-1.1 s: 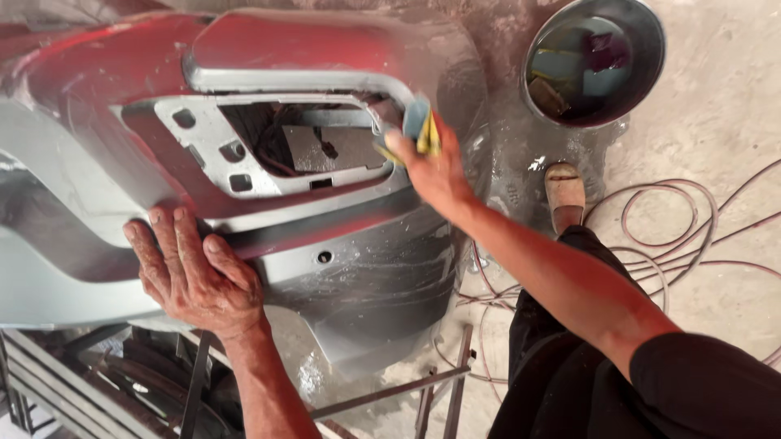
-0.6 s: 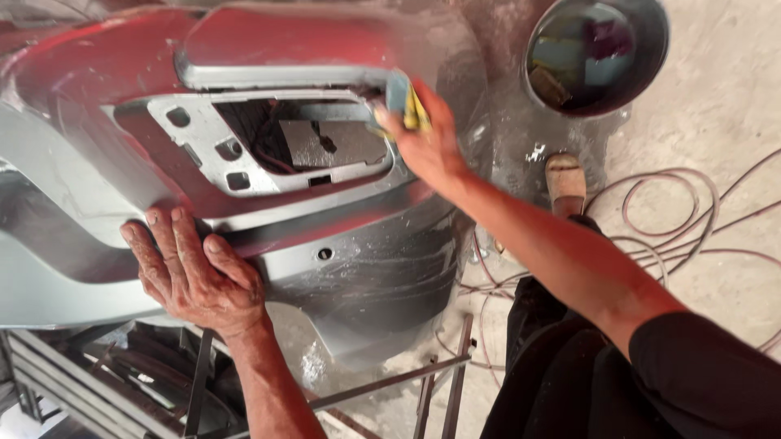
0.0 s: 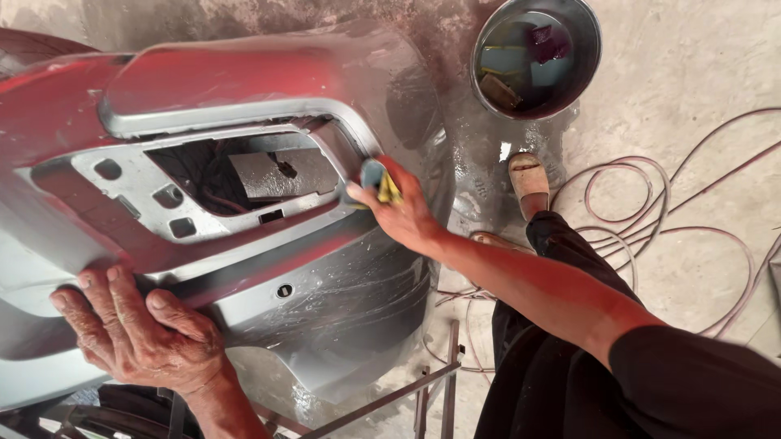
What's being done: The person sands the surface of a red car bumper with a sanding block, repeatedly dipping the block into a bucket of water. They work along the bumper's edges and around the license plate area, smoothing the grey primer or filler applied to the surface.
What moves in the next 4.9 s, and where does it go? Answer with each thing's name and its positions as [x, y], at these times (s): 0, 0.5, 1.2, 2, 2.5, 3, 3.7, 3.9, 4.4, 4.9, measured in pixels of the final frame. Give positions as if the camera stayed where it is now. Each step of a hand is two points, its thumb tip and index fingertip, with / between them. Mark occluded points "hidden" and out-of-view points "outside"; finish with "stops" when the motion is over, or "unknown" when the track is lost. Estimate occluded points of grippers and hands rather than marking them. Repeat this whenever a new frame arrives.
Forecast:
yellow sanding block with grey sandpaper: [377, 183] [365, 186] [327, 171] [354, 223] [359, 209] [350, 207] [366, 234] [331, 184] [358, 207] [325, 172]
left hand: [152, 293]/[119, 266] [141, 296]/[114, 270] [147, 297]/[108, 271] [147, 300]/[112, 276] [146, 303]/[109, 275] [144, 305]/[104, 279] stops
right hand: [349, 170]/[352, 147] [372, 196]/[363, 154] [333, 195]/[326, 154] [341, 209]/[333, 169] [353, 220]/[351, 181] [337, 203]/[332, 159] [349, 220]/[342, 180] [337, 213]/[335, 172] [339, 195]/[331, 155] [321, 184]/[310, 143]

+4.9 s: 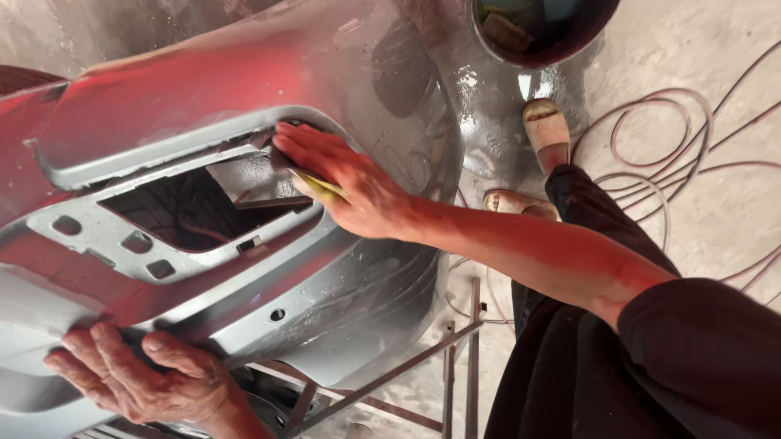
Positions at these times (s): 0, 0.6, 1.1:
yellow sanding block with grey sandpaper: [305, 174] [345, 211] [313, 195]
right hand: [303, 188]/[283, 146] [319, 188]/[303, 143] [321, 201]/[299, 158]

